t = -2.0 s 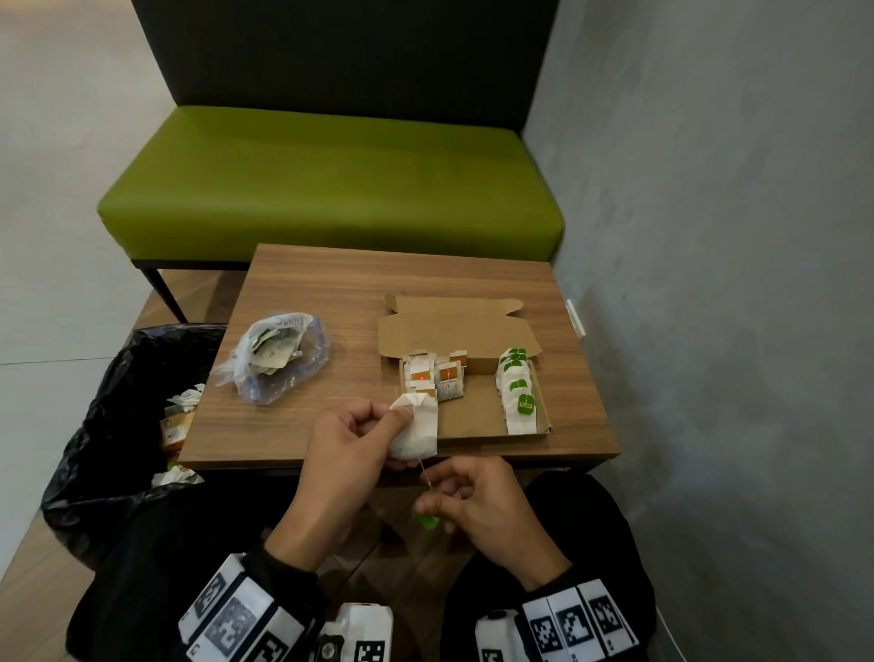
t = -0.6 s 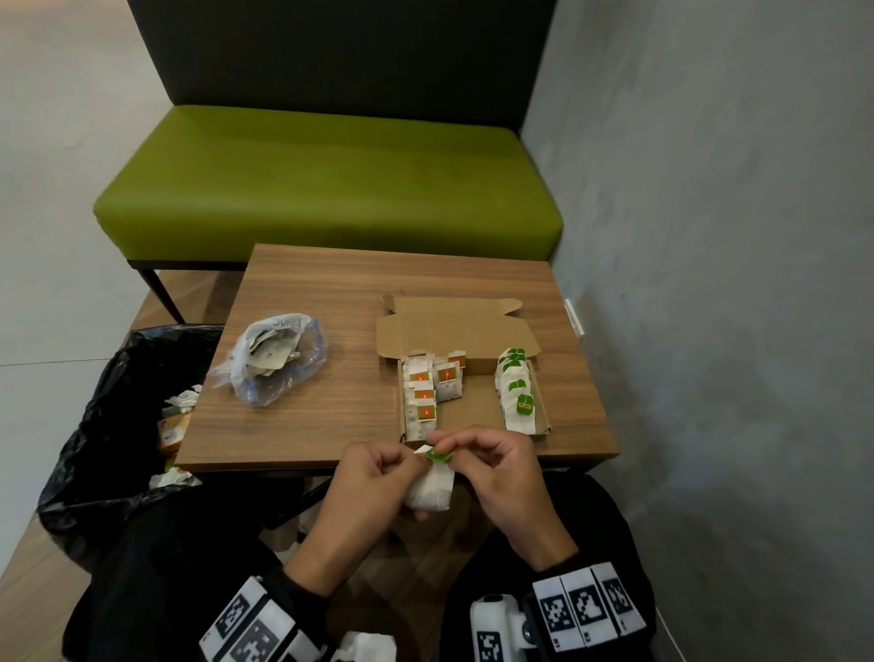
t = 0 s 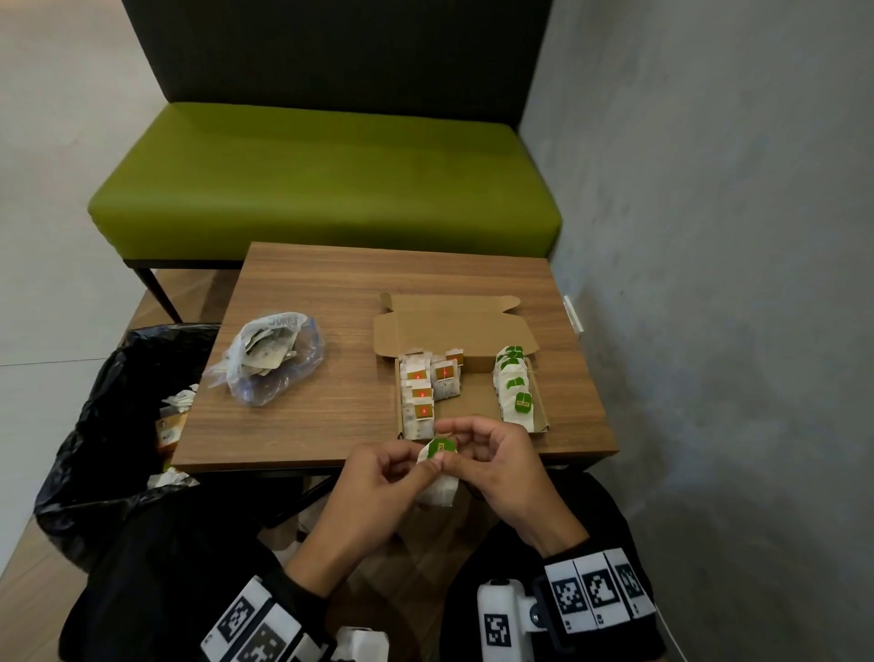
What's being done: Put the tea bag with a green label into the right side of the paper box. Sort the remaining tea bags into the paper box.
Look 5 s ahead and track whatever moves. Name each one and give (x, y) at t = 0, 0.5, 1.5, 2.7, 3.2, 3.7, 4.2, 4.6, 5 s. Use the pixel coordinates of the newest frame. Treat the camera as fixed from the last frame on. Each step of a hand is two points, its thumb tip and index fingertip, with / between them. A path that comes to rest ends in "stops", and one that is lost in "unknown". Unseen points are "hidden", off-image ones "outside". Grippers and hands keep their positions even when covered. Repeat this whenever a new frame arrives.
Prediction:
green-label tea bag: (438, 471) (455, 452) (517, 417) stops
clear plastic bag of tea bags: (269, 356) (269, 356) (269, 356) (269, 356) (269, 356) (247, 349) (293, 376) (301, 406) (305, 401)
left hand: (440, 459)/(452, 460) (459, 464)/(464, 443) (463, 468)/(450, 410) (460, 466)/(448, 412) (458, 469)/(448, 414) (332, 353)/(323, 330) (256, 348)/(257, 361) (268, 371)/(272, 386) (269, 366)/(268, 378)
right hand: (435, 459)/(435, 424) (465, 456)/(470, 443) (518, 416)/(513, 397) (514, 433)/(527, 388) (511, 444)/(497, 417) (468, 425)/(444, 373) (364, 419)/(356, 396) (318, 400)/(314, 390) (344, 389)/(344, 392)

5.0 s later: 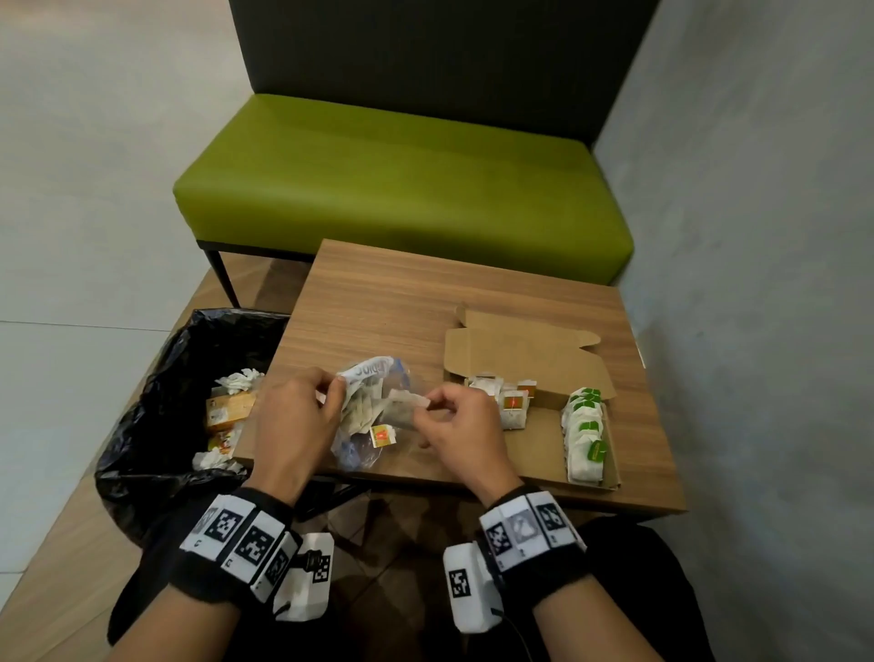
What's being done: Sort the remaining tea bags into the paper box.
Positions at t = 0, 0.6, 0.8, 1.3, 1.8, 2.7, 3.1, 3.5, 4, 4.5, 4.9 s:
orange-label tea bag: (404, 407) (462, 426) (477, 438) (489, 501) (478, 518) (479, 508) (481, 503) (529, 442) (514, 419) stops
left hand: (342, 374)/(338, 384) (463, 424)/(473, 426) (476, 436)/(486, 436) (488, 492)/(499, 475) (479, 510)/(492, 496) (463, 491)/(484, 497) (471, 504)/(483, 488) (494, 464)/(494, 434) (493, 484)/(484, 441) (432, 426)/(435, 409) (363, 419)/(374, 385)
right hand: (414, 407)/(414, 410) (469, 440)/(475, 423) (459, 500)/(459, 434) (452, 549)/(470, 480) (459, 554)/(451, 539) (484, 525)/(486, 513) (487, 511)/(493, 499) (530, 445)/(532, 438) (518, 418)/(523, 418) (529, 408)/(532, 407) (415, 412)/(407, 404)

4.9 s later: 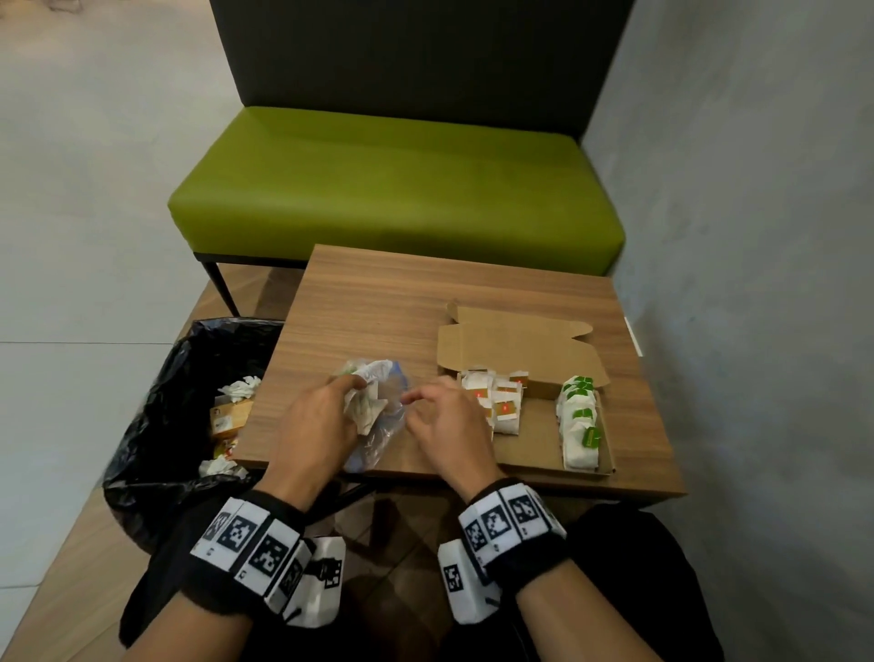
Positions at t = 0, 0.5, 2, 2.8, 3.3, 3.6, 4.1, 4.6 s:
clear plastic bag of tea bags: (371, 410) (362, 418) (361, 377) (341, 364) stops
bunch of orange-label tea bags: hidden hidden (383, 380) (419, 387) (410, 393) (440, 384) (435, 397) (432, 393)
left hand: (357, 416)/(366, 382) (336, 424)/(360, 378) (339, 391)/(341, 343) (401, 380)/(389, 354) (395, 395)/(404, 395) (378, 390)/(384, 394) (424, 401)/(428, 395) (410, 395)/(413, 389)
right hand: (407, 407)/(399, 400) (392, 417)/(385, 391) (399, 383)/(395, 378) (428, 394)/(418, 403) (420, 399)/(418, 396) (447, 388)/(448, 387) (450, 406)/(448, 399) (464, 412)/(469, 402)

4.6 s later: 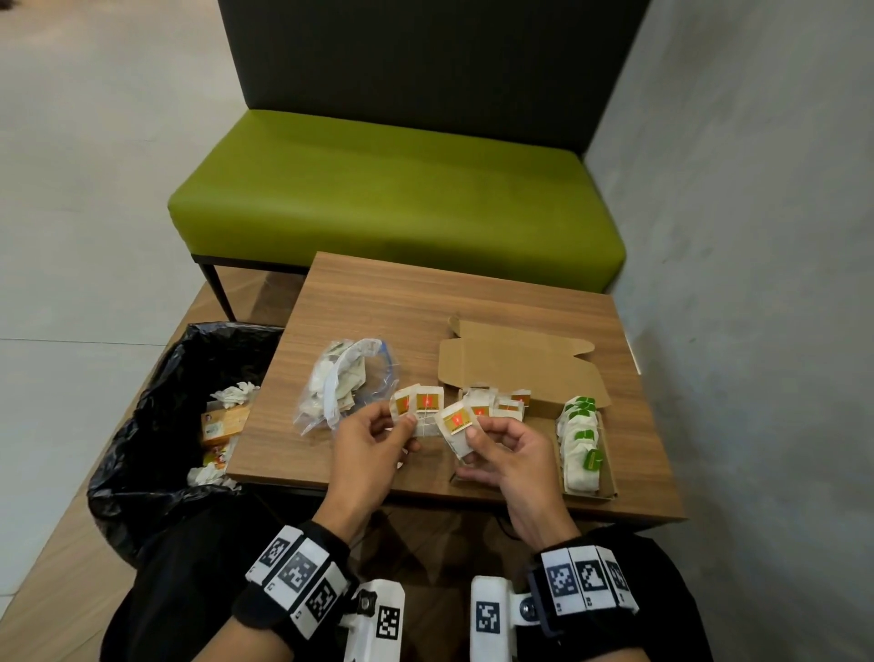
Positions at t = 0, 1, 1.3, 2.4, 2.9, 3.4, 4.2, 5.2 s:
bunch of orange-label tea bags: (434, 411) (434, 410) (448, 421) (475, 448) (514, 440) (514, 444) (509, 447) (511, 451)
left hand: (412, 413)/(415, 407) (403, 410)/(411, 402) (430, 423)/(437, 415) (476, 453)/(482, 440) (470, 471)/(472, 441) stops
right hand: (467, 432)/(471, 421) (487, 421)/(481, 423) (467, 423)/(464, 419) (482, 450)/(485, 445) (520, 442)/(527, 439) (510, 456)/(519, 444) (519, 437)/(514, 434) (532, 449)/(529, 442)

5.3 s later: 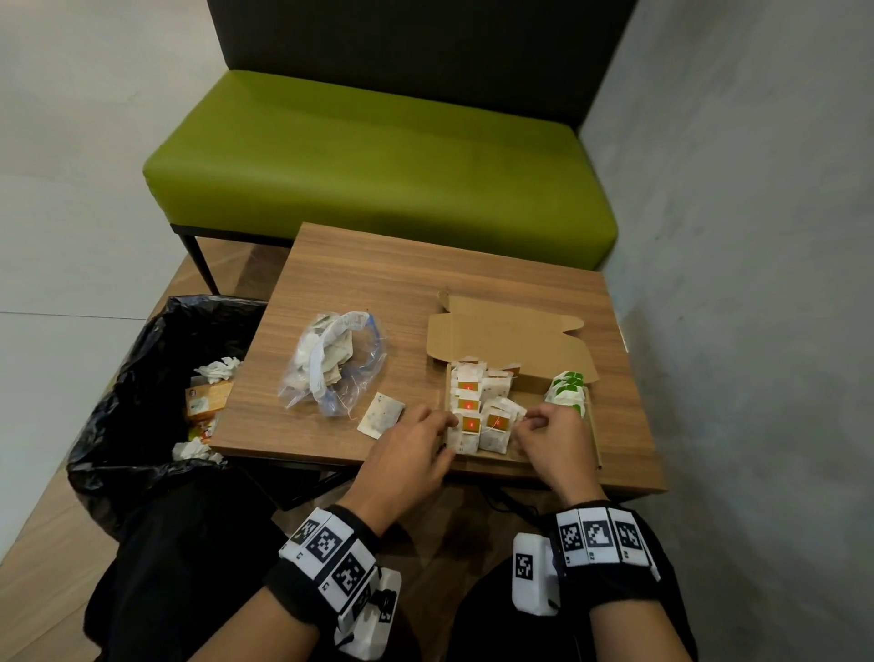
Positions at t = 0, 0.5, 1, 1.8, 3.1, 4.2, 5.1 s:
orange-label tea bag: (381, 416) (381, 416) (381, 416) (381, 416) (381, 416) (388, 413) (422, 420)
left hand: (459, 441)/(462, 412) (475, 436)/(478, 404) (499, 425)/(497, 417) (466, 423)/(458, 390) (464, 434)/(456, 398) (404, 436)/(388, 414) (417, 418)/(424, 388)
right hand: (518, 425)/(520, 415) (506, 443)/(509, 440) (506, 442)/(505, 426) (497, 421)/(503, 418) (484, 422)/(488, 393) (500, 414)/(505, 408) (430, 432)/(424, 416)

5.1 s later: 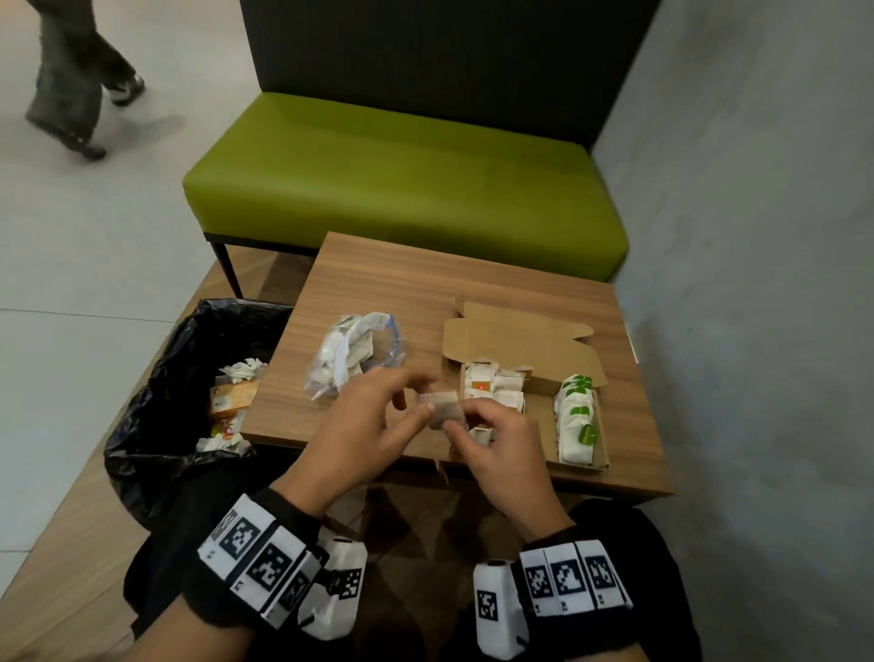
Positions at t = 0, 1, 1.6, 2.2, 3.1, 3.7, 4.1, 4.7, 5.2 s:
orange-label tea bag: (440, 407) (447, 433) (461, 490) (454, 475) (471, 441) (515, 430) (504, 429) stops
left hand: (435, 405)/(442, 379) (451, 434)/(462, 426) (464, 491)/(434, 446) (443, 461)/(460, 450) (466, 440)/(474, 431) (480, 440)/(483, 421) (478, 440)/(482, 421) (476, 440)/(481, 424) (372, 376)/(365, 349)
right hand: (446, 421)/(441, 406) (439, 506)/(434, 499) (478, 480)/(472, 469) (475, 478)/(467, 461) (478, 440)/(482, 438) (527, 423)/(528, 417) (508, 418)/(514, 421) (507, 437)/(519, 441) (505, 424)/(508, 433)

